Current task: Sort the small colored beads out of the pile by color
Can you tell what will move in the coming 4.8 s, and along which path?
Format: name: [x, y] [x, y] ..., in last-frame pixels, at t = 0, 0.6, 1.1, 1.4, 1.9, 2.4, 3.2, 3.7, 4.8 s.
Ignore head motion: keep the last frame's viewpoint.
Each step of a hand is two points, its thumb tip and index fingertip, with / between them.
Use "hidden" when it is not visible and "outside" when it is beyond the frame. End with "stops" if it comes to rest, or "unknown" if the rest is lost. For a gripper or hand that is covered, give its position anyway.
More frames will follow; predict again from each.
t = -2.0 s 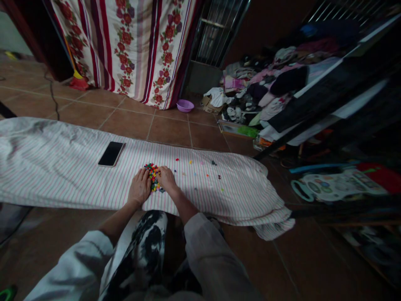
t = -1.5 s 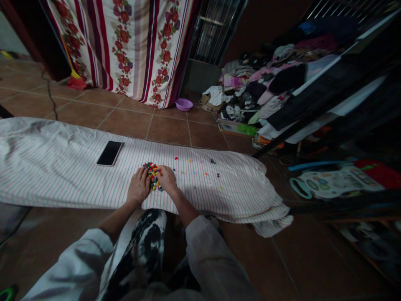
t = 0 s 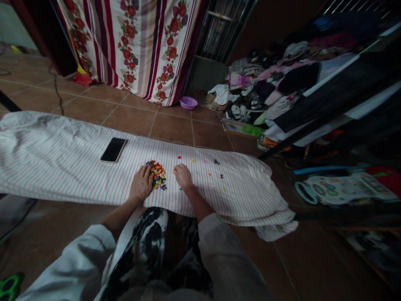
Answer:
left hand: [152, 177]/[152, 168] [152, 177]/[152, 168] [151, 178]/[152, 170] [151, 180]/[153, 176] stops
right hand: [175, 170]/[173, 172] [180, 169]/[177, 166] [220, 180]/[216, 176] [224, 182]/[220, 178] [210, 176]/[207, 174] [211, 176]/[208, 173] [200, 175]/[195, 172] [188, 172]/[186, 173] [175, 172]/[171, 172]

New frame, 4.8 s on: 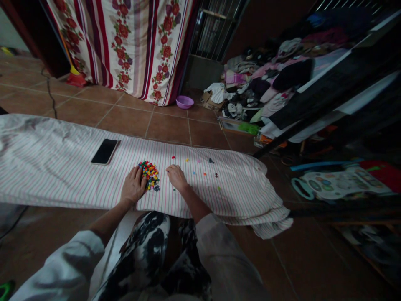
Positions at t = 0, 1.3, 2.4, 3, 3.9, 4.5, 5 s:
dark green bead: hidden hidden [152, 176] [175, 187] [175, 189] stops
left hand: [146, 182]/[146, 180] [140, 179]/[143, 172] [144, 191]/[137, 177] stops
right hand: [169, 172]/[165, 173] [182, 203]/[177, 199] [153, 180]/[149, 178] [178, 186]/[174, 183] [172, 191]/[169, 189] [188, 189]/[185, 184] [194, 189]/[190, 188]

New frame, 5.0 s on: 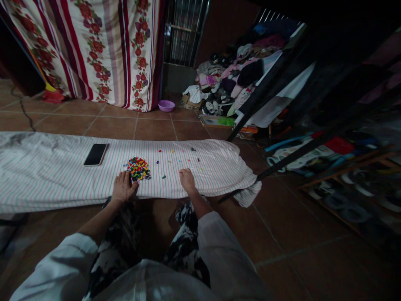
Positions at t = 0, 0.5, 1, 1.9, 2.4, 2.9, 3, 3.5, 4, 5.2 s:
right hand: [181, 174]/[178, 174] [193, 170]/[189, 168] [194, 174]/[191, 173] [203, 171]/[201, 168] [204, 172]/[201, 169] [203, 166]/[200, 163] [203, 164]/[199, 162] [190, 158]/[187, 156] [183, 151]/[181, 151] [173, 150]/[170, 150]

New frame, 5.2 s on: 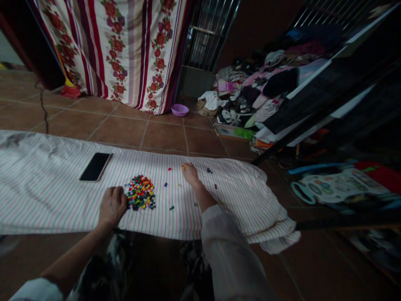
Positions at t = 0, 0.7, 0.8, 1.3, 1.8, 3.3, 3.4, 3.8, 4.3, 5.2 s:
right hand: [184, 169]/[181, 167] [169, 169]/[167, 170] [170, 168]/[168, 169] [167, 173]/[165, 172] [157, 209]/[153, 203] [152, 217]/[146, 203] [152, 217]/[146, 203] [152, 219]/[147, 203] [153, 215]/[146, 203] [149, 207]/[147, 200]

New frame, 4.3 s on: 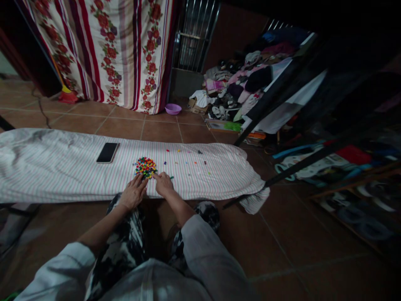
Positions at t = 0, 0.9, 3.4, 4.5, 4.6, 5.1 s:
left hand: [145, 189]/[148, 180] [144, 188]/[147, 181] [131, 171]/[126, 168] stops
right hand: [158, 184]/[152, 176] [154, 178]/[152, 175] [196, 161]/[193, 159] unknown

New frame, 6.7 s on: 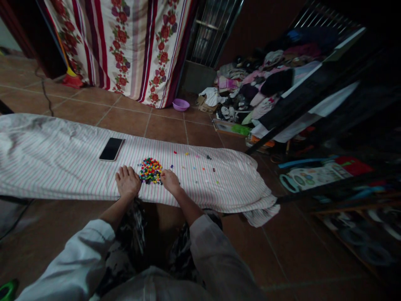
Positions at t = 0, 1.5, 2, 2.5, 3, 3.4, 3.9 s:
pale yellow bead: [161, 173] [183, 168] stops
right hand: [163, 176]/[160, 177] [185, 169]/[183, 165] [185, 169]/[181, 165] [169, 171]/[166, 169] [142, 175]/[140, 176] [139, 174]/[138, 176] [143, 172]/[140, 171]

